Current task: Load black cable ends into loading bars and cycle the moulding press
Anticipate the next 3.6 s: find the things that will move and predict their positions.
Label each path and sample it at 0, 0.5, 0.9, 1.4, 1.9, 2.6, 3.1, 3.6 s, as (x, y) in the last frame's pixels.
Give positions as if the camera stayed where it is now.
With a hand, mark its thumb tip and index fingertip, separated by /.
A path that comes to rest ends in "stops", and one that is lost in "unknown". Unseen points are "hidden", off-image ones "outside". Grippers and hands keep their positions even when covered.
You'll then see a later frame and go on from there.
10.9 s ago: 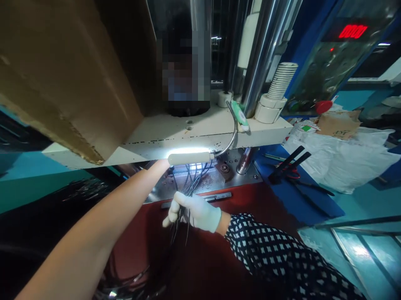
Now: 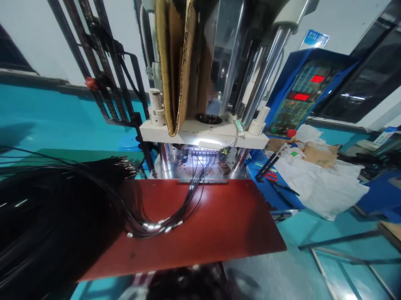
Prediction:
bunch of black cables with metal ends: (157, 227) (157, 227) (157, 227) (157, 227) (157, 227) (153, 214) (128, 215) (231, 255)
right hand: (243, 275)/(233, 268) (255, 246)/(258, 234) (258, 234)/(260, 230) (255, 235)/(257, 230) (209, 232)/(211, 217) (175, 217)/(168, 220) (129, 216)/(125, 171) (391, 161)/outside

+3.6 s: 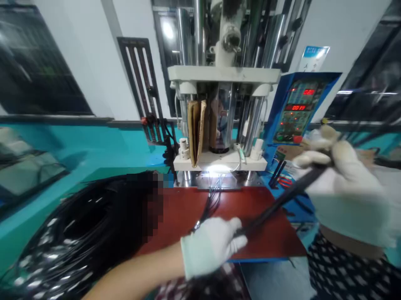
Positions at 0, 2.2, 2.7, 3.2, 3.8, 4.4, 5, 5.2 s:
grey metal loading bar: (219, 189) (182, 194) (214, 196) stops
bunch of black cables with metal ends: (241, 232) (209, 264) (214, 262) (212, 266) (213, 267) (212, 263) stops
left hand: (244, 238)/(235, 237) (179, 199)/(178, 205) (215, 193)/(216, 204) (213, 194)/(212, 204) stops
right hand: (337, 148)/(344, 148) (214, 211)/(219, 218) (212, 208)/(210, 215) (208, 217)/(209, 224) (208, 219)/(208, 225) (215, 213)/(216, 216) (209, 211)/(215, 219) (210, 213)/(214, 220)

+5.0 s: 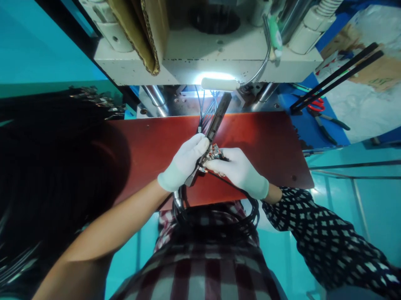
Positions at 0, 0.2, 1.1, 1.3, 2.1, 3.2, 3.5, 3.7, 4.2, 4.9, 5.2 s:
grey metal loading bar: (209, 136) (210, 138) (211, 138) (211, 139) (214, 142) stops
left hand: (211, 138)/(208, 153) (212, 140)/(207, 153) (211, 140)/(210, 155) (212, 140)/(211, 157) (214, 145)/(211, 157) stops
right hand: (205, 162)/(215, 171) (207, 163)/(213, 172) (216, 163)/(215, 167) (217, 161)/(220, 169) (211, 162)/(219, 169) (231, 146)/(221, 155) (224, 155)/(227, 163) (221, 155)/(228, 162) (230, 166)/(227, 160) (231, 140)/(238, 156) (226, 144)/(231, 153)

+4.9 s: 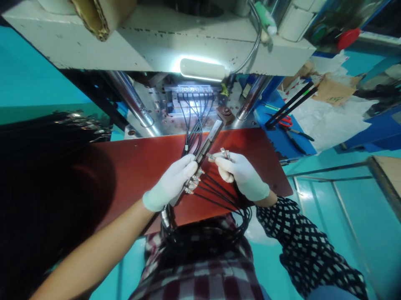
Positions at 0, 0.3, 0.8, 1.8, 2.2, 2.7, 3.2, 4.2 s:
grey metal loading bar: (198, 160) (198, 159) (199, 160) (202, 163) (204, 164) (203, 167) (201, 161) (202, 165)
left hand: (198, 163)/(196, 173) (199, 163)/(196, 173) (201, 166)/(195, 175) (202, 168)/(198, 178) (203, 170)/(200, 180) (205, 174)/(198, 181) (199, 169)/(200, 176) (203, 172)/(195, 180)
right hand: (212, 157)/(220, 171) (209, 161)/(213, 168) (209, 163)/(209, 170) (213, 163)/(219, 177) (216, 168)/(227, 179) (213, 167)/(215, 180) (237, 170)/(237, 163) (215, 159)/(218, 168)

